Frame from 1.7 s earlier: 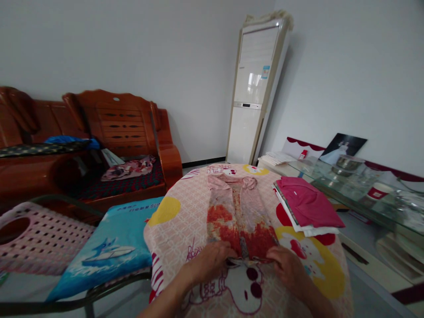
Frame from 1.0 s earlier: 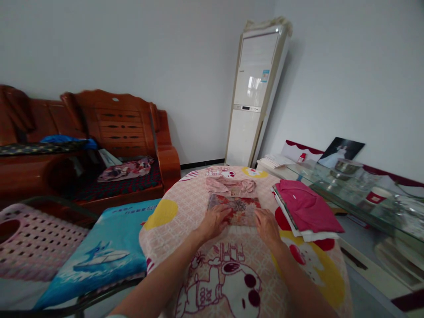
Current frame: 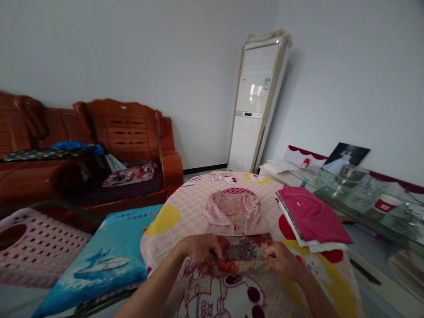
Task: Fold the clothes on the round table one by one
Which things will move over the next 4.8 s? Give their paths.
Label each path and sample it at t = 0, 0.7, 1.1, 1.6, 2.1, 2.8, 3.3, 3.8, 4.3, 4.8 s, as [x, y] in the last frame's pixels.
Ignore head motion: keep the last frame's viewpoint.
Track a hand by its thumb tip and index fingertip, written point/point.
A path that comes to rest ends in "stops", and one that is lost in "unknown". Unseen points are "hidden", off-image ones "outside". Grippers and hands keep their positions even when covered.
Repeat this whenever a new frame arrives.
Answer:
pink blouse with red floral print: [237, 231] [238, 239] [239, 239] [240, 241] [237, 240] stops
right hand: [270, 263]/[271, 268] [263, 209]/[261, 213] [255, 197]/[255, 199] [258, 192]/[257, 193] [251, 198]/[247, 199] [246, 200]/[244, 197] [234, 214]/[230, 215] [234, 214]/[230, 215] [225, 219]/[222, 208] [222, 218]/[220, 213]

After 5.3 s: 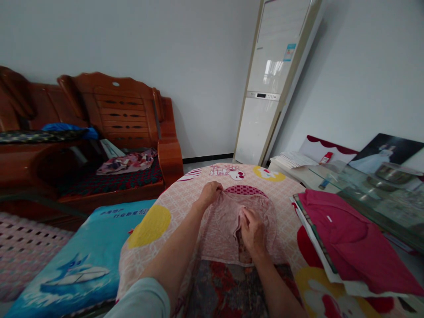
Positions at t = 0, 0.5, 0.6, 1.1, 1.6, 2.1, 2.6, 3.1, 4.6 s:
left hand: [218, 191]/[223, 191] [220, 194]/[222, 193] [221, 195]/[222, 194] [244, 213]/[247, 212] [247, 213]/[250, 210] unknown
right hand: [244, 215]/[239, 209] [242, 220]/[244, 208] [242, 220]/[243, 210] [266, 212]/[261, 208] [268, 216]/[264, 217] [265, 212]/[260, 213] [269, 214]/[264, 212] stops

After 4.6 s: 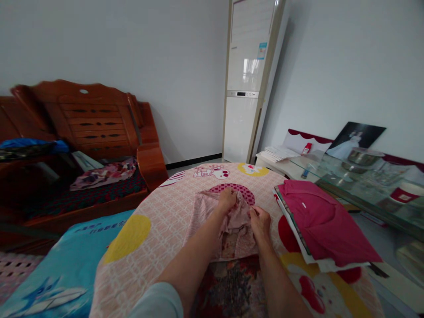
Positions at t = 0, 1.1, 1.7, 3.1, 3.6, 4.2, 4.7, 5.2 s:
pink blouse with red floral print: [231, 254] [229, 253] [229, 254] [225, 273] [227, 269] [227, 271] [225, 252] [225, 232]
left hand: [237, 194]/[239, 201] [223, 198]/[225, 197] [219, 200]/[222, 200] [206, 234]/[211, 232] [207, 283]/[208, 268] [208, 278]/[212, 268] [203, 222]/[208, 220] [207, 192]/[211, 189]
right hand: [251, 209]/[247, 208] [257, 211]/[254, 206] [235, 219]/[235, 220] [242, 250]/[236, 247] [250, 266]/[246, 265] [254, 274]/[251, 275] [250, 222]/[245, 224] [239, 193]/[235, 191]

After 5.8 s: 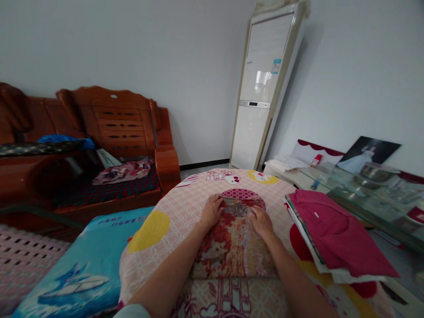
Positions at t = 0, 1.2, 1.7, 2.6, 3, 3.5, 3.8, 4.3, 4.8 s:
pink blouse with red floral print: [235, 238] [242, 239] [242, 251] [242, 250] [242, 245] [245, 245] [247, 246] [243, 247] [240, 250]
left hand: [221, 207]/[223, 199] [211, 209]/[217, 200] [216, 240]/[217, 242] [227, 244]/[221, 254] [214, 234]/[221, 231] [214, 235]/[221, 233] [214, 235]/[221, 233] [213, 231]/[218, 229] [202, 226]/[204, 224]
right hand: [252, 212]/[250, 206] [269, 212]/[271, 208] [286, 245]/[281, 243] [282, 245]/[280, 249] [277, 247]/[278, 256] [280, 249]/[283, 257] [291, 244]/[288, 244] [276, 242]/[271, 236] [235, 260]/[229, 261]

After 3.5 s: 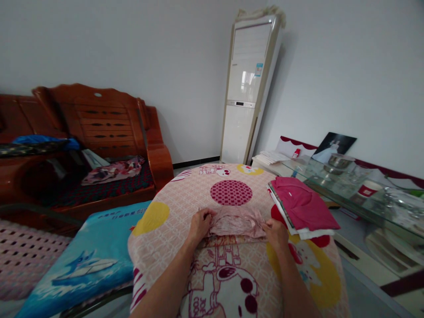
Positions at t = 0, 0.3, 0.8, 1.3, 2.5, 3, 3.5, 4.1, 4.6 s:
left hand: [209, 216]/[215, 215] [209, 216]/[215, 215] [208, 212]/[212, 211] [198, 210]/[200, 209] [201, 211]/[202, 207] [208, 212]/[212, 206] [220, 222]/[222, 211] stops
right hand: [263, 223]/[265, 229] [270, 218]/[268, 219] [259, 217]/[256, 214] [227, 231]/[222, 233] [209, 238]/[205, 239] [203, 250]/[204, 251] [250, 221]/[250, 217] [247, 225]/[245, 228] [249, 217]/[244, 209]

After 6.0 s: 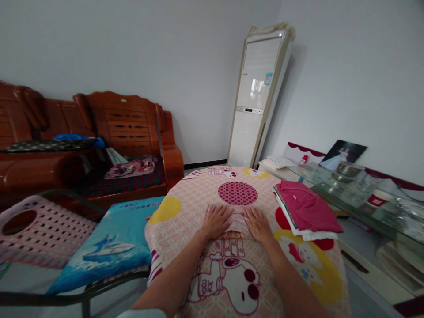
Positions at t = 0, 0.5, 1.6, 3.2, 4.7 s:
pink blouse with red floral print: [236, 219] [236, 219] [236, 219] [249, 211] [245, 209]
left hand: [231, 222]/[233, 211] [230, 222]/[233, 211] [230, 222]/[233, 211] [226, 192]/[225, 194] [240, 212]/[243, 214]
right hand: [246, 219]/[246, 209] [246, 218]/[246, 208] [246, 219]/[246, 209] [275, 208]/[276, 208] [247, 216]/[246, 218]

